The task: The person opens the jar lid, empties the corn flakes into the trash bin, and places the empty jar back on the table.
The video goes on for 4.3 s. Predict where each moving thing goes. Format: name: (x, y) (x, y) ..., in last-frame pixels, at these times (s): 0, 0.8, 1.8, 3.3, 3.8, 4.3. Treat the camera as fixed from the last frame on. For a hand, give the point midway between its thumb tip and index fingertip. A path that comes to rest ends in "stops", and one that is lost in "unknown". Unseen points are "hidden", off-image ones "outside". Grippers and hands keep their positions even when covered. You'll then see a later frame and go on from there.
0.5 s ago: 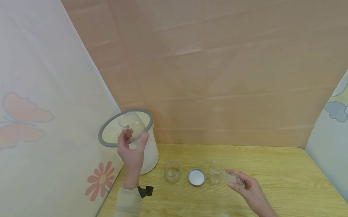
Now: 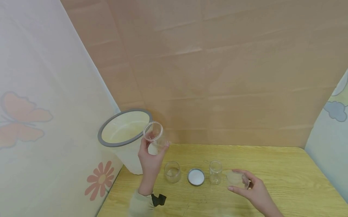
clear glass jar: (156, 136) (196, 158) (245, 196) (253, 175) stops
clear round jar lid: (238, 180) (251, 181) (267, 191) (277, 191) (273, 187) (270, 182)
left hand: (163, 139) (202, 161) (250, 202) (256, 180) (253, 176) (254, 177)
right hand: (236, 180) (250, 179) (266, 189) (277, 192) (276, 186) (275, 181)

